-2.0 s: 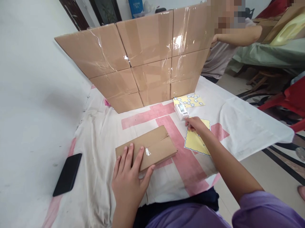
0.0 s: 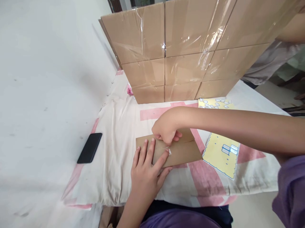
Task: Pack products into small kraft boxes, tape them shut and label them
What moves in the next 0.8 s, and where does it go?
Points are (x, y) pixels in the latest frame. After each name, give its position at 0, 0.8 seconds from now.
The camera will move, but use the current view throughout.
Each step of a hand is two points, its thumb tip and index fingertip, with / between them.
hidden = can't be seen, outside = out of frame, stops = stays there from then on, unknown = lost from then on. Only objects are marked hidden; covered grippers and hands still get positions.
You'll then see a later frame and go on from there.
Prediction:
right hand: (167, 142)/(162, 136) (161, 136)/(166, 130)

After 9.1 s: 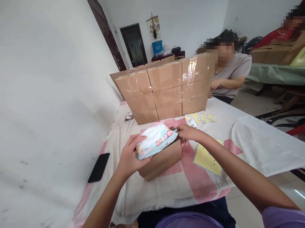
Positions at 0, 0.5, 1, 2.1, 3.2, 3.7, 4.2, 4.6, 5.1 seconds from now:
small kraft box: (160, 158) (156, 157) (156, 156) (155, 158) (151, 148) (153, 151) stops
pastel wipes packet: (155, 140) (160, 151) hidden (162, 152) (152, 151) stops
left hand: (149, 155)/(146, 138) (152, 154)/(153, 157) unknown
right hand: (177, 137)/(175, 138) (177, 138)/(180, 137) (176, 136)/(179, 140) (176, 135)/(179, 142) (169, 143)/(164, 137) (188, 126)/(186, 125) (191, 126)/(196, 124) (194, 127)/(196, 127) (197, 131)/(203, 137)

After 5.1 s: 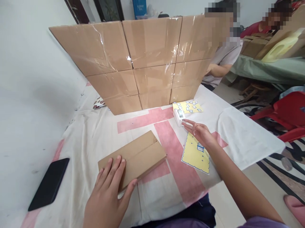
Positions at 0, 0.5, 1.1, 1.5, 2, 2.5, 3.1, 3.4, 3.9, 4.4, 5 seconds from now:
strip of clear tape: (183, 122) (184, 131) (187, 129) (186, 128) (184, 127) (184, 129) (186, 128) (186, 127) (187, 125) (189, 125) (191, 122)
left hand: (133, 181)/(125, 160) (132, 181)/(126, 160) (132, 180)/(126, 160) (131, 181)/(126, 160) (130, 181)/(126, 159) (169, 187)/(178, 177) (177, 121)/(185, 117) (178, 123)/(180, 123) (185, 123)/(185, 128) (187, 122)/(189, 126) (190, 123)/(188, 131)
right hand: (190, 127)/(197, 134) (189, 133)/(192, 136) (187, 132)/(195, 138) (187, 132)/(195, 135) (185, 132)/(186, 132) (187, 133)/(192, 133) (188, 132)/(194, 134) (188, 133)/(196, 133) (189, 130)/(199, 134) (190, 127)/(199, 135) (194, 118)/(202, 122)

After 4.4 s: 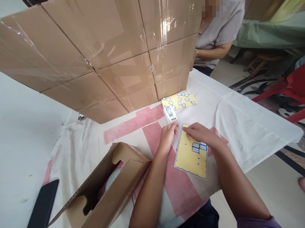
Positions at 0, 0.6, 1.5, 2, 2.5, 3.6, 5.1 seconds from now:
strip of clear tape: (180, 126) (181, 122) (175, 124) (175, 123) (179, 128) (122, 212) hidden
right hand: (181, 128)/(191, 137) (185, 116)/(194, 121) (176, 121)/(175, 120) (176, 122)/(175, 120) (174, 119)/(174, 118) (124, 225)/outside unknown

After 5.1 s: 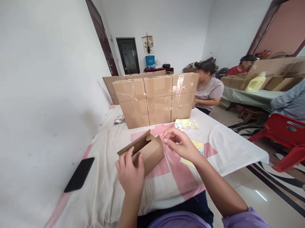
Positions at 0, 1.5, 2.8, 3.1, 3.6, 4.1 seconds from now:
strip of clear tape: (162, 137) (144, 150) (144, 147) (143, 146) (141, 147) (143, 150)
left hand: (140, 156)/(134, 149) (144, 164)/(142, 151) (145, 165)/(148, 156) stops
right hand: (164, 139)/(165, 140) (143, 148)/(138, 139) (144, 150)/(138, 142) (141, 144)/(138, 141) (138, 143)/(138, 144) (138, 144)/(134, 140)

